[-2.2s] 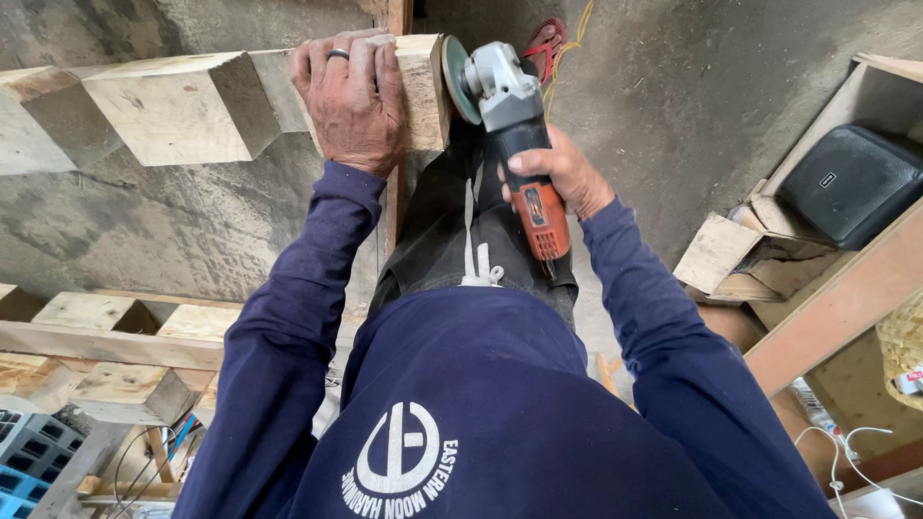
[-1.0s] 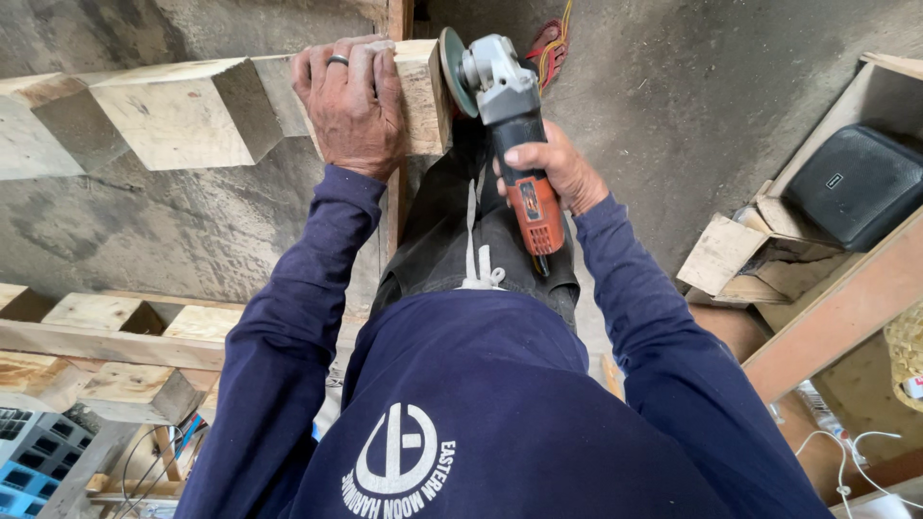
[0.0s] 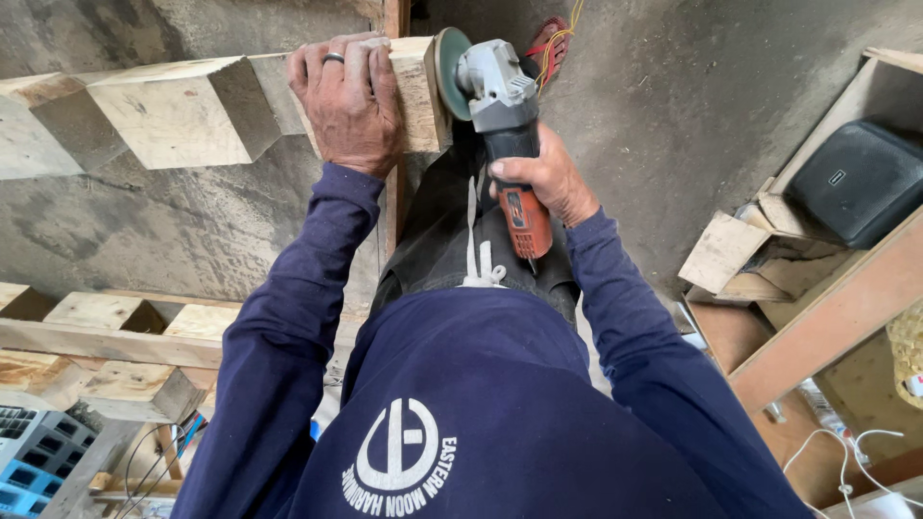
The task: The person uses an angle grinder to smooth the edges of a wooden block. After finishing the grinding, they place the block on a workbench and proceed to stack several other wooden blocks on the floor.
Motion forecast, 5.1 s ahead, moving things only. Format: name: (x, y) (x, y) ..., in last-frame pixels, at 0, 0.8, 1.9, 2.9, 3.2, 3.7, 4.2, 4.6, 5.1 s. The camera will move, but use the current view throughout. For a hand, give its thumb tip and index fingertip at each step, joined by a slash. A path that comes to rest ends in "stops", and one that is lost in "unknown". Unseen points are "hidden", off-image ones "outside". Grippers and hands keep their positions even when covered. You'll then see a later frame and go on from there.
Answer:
orange and black angle grinder: (511, 144) (512, 172) (518, 186) (511, 187) (512, 175) (524, 173) (519, 143) (518, 154) (514, 155)
right hand: (503, 172)/(502, 140) (502, 198)/(499, 161) (508, 207)/(504, 180) (505, 213)/(495, 187) (505, 199)/(499, 177) (516, 190)/(506, 168) (512, 168)/(505, 149) (510, 180)/(502, 160) (513, 186)/(502, 159)

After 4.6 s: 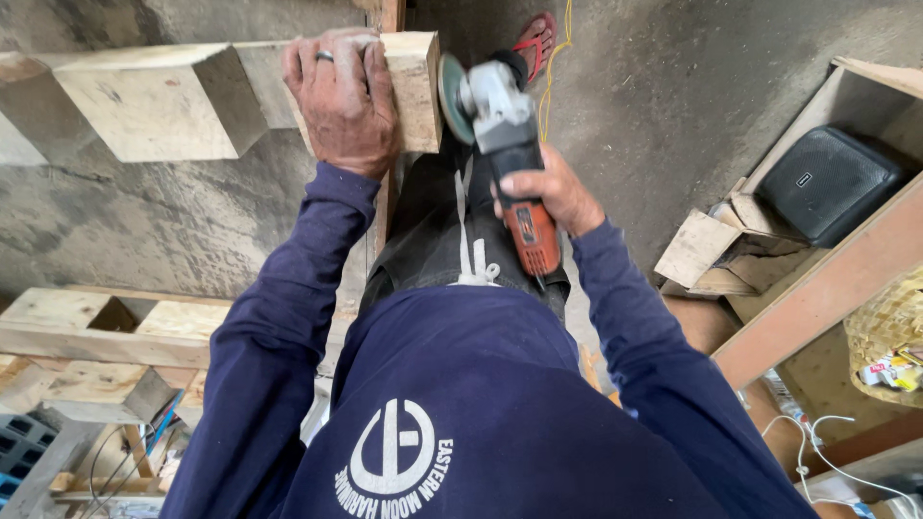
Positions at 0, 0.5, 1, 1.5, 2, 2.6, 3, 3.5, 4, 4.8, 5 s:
orange and black angle grinder: (515, 159) (512, 161) (514, 186) (558, 184) (500, 221) (450, 214) (380, 207) (378, 232) (528, 191) (510, 208) (504, 198)
wooden plank with attached blocks: (195, 98) (191, 100) (186, 102) (165, 128) (154, 120) (209, 127) (231, 210) (267, 255) (313, 144) (282, 115) (230, 122)
left hand: (377, 49)/(372, 50) (375, 48)/(372, 46) (371, 45)/(369, 47) (360, 67)/(347, 51) (290, 154)/(227, 60) (235, 147)/(153, 90) (208, 172)/(107, 190) (349, 316)/(286, 307) (424, 192)/(378, 184) (264, 138)/(253, 60) (278, 178)/(209, 89)
right hand: (508, 186)/(498, 163) (512, 192)/(498, 164) (512, 204)/(497, 183) (543, 215)/(550, 183) (478, 261)/(494, 215) (431, 254)/(445, 208) (373, 248)/(383, 206) (381, 270)/(388, 228) (515, 230)/(525, 184) (489, 239)/(502, 198) (484, 231)/(494, 196)

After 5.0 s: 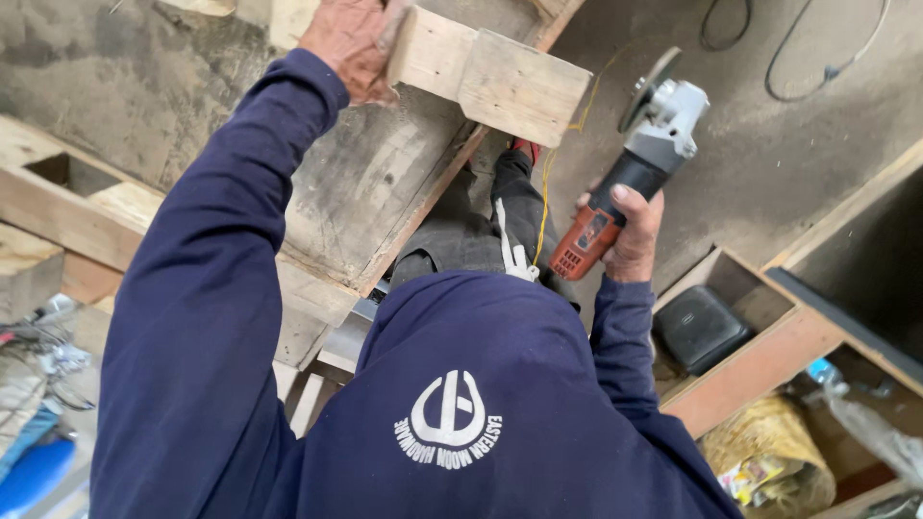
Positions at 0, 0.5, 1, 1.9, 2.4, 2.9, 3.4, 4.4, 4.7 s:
orange and black angle grinder: (636, 170) (634, 197) (604, 190) (606, 184) (596, 194) (586, 199) stops
wooden plank with attached blocks: (382, 36) (394, 59) (445, 63) (362, 17) (386, 20) (386, 20) (393, 21) (401, 18) (405, 21)
left hand: (390, 103)/outside (447, 64)/(449, 34) (489, 153)/(480, 126) (559, 51)/(541, 57) (569, 45)/(550, 52) (566, 49)/(544, 60) (569, 48)/(546, 61) (573, 46)/(550, 57) (574, 45)/(558, 52)
right hand: (618, 187)/(612, 174) (617, 211)/(617, 195) (592, 206)/(582, 197) (603, 202)/(587, 183) (598, 205)/(577, 187) (587, 209)/(568, 192) (591, 223)/(572, 200) (585, 213)/(567, 194) (585, 216)/(570, 190)

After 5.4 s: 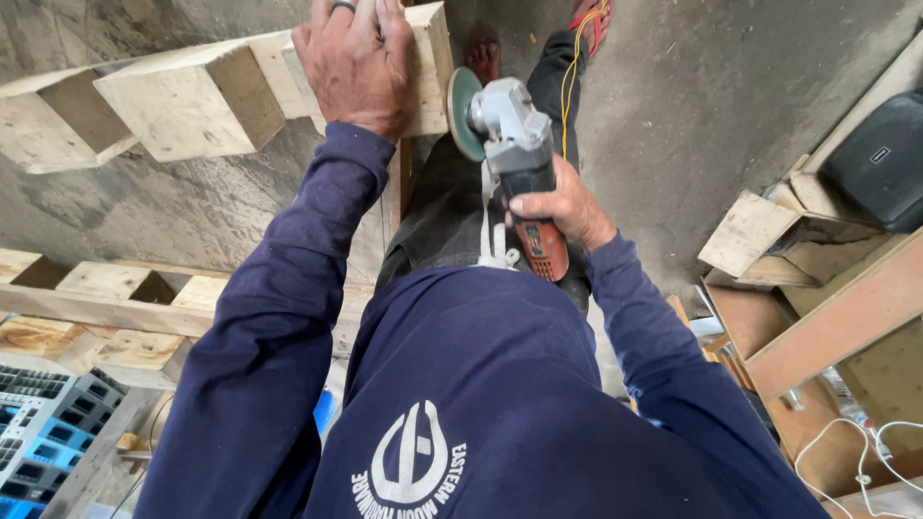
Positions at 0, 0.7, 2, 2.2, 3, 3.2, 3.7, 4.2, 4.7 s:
orange and black angle grinder: (522, 170) (536, 146) (525, 104) (530, 122) (531, 105) (529, 99) (526, 110) (528, 104) (525, 130)
left hand: (390, 12)/(386, 27) outside/(382, 19) (378, 5)/(378, 24) (379, 5)/(378, 27) (375, 1)/(377, 26) outside/(375, 18) (379, 13)/(378, 38) outside/(377, 27) (377, 1)/(377, 25)
right hand: (517, 201)/(503, 164) (536, 162)/(519, 146) (524, 143)/(512, 122) (523, 152)/(513, 126) (522, 132)/(507, 88) (520, 138)/(512, 92) (518, 144)/(508, 105) (517, 140)/(511, 98) (515, 165)/(501, 124)

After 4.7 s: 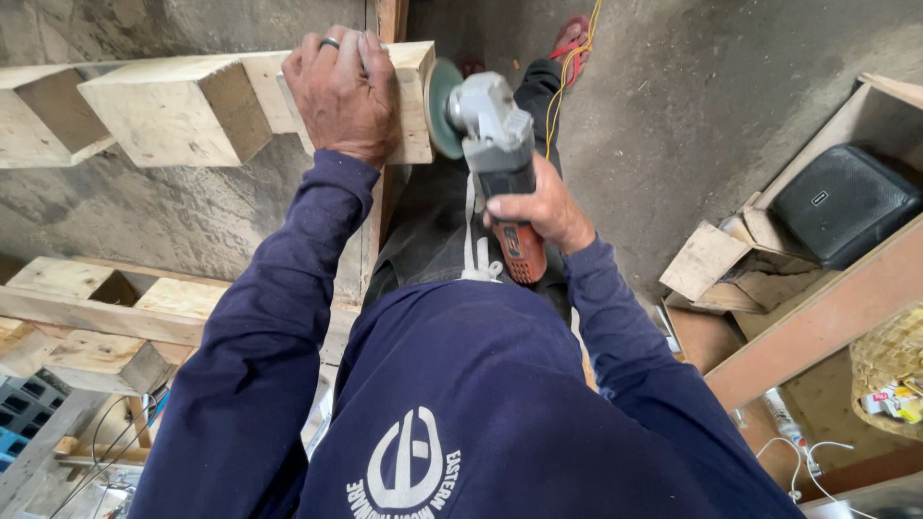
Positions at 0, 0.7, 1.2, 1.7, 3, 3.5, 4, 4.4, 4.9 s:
orange and black angle grinder: (503, 170) (500, 166) (511, 157) (506, 148) (500, 200) (506, 189) (509, 200) (509, 189) (509, 181)
wooden plank with attached blocks: (199, 108) (199, 113) (199, 118) (193, 114) (201, 126) stops
right hand: (492, 202)/(481, 161) (497, 195)/(492, 156) (508, 181)/(499, 155) (503, 168)/(496, 148) (492, 230)/(488, 189) (495, 209)/(492, 174) (506, 221)/(492, 188) (504, 208)/(493, 176) (500, 202)/(490, 163)

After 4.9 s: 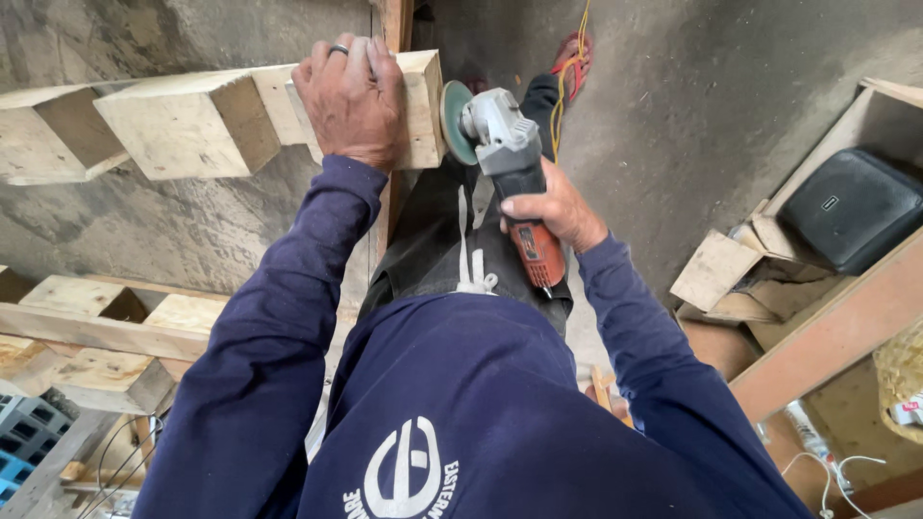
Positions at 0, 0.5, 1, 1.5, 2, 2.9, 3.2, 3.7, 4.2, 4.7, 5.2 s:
orange and black angle grinder: (516, 177) (509, 165) (509, 154) (513, 166) (517, 198) (510, 210) (508, 208) (510, 201) (514, 148) (514, 183) (512, 145)
right hand: (508, 198)/(496, 161) (502, 200)/(497, 159) (497, 186)/(487, 144) (505, 190)/(497, 159) (517, 223)/(501, 195) (507, 240)/(494, 198) (503, 231)/(494, 197) (504, 226)/(492, 191) (506, 177)/(500, 141) (505, 201)/(494, 167) (511, 167)/(503, 141)

